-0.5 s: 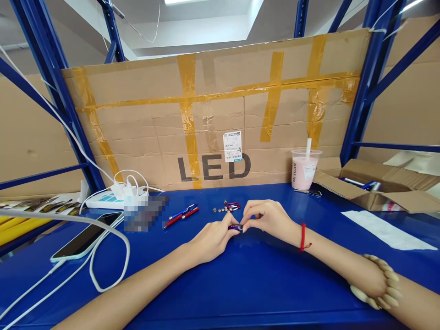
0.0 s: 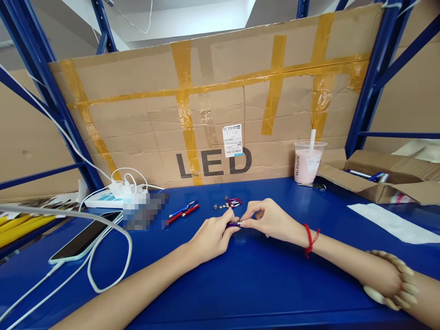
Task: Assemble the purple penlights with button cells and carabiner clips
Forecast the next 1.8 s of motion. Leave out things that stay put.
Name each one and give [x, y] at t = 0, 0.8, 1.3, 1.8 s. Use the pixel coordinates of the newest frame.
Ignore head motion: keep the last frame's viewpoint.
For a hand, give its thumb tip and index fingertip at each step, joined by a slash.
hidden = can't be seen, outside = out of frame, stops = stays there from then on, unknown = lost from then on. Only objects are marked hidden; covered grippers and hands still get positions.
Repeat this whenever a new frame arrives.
purple penlight: [234, 224] [234, 213] stops
left hand: [236, 225]/[235, 228] [235, 216]/[240, 215] [235, 217]/[239, 215] [231, 216]/[236, 213]
right hand: [238, 223]/[241, 226] [239, 214]/[239, 213] [238, 214]/[238, 213] [236, 209]/[237, 211]

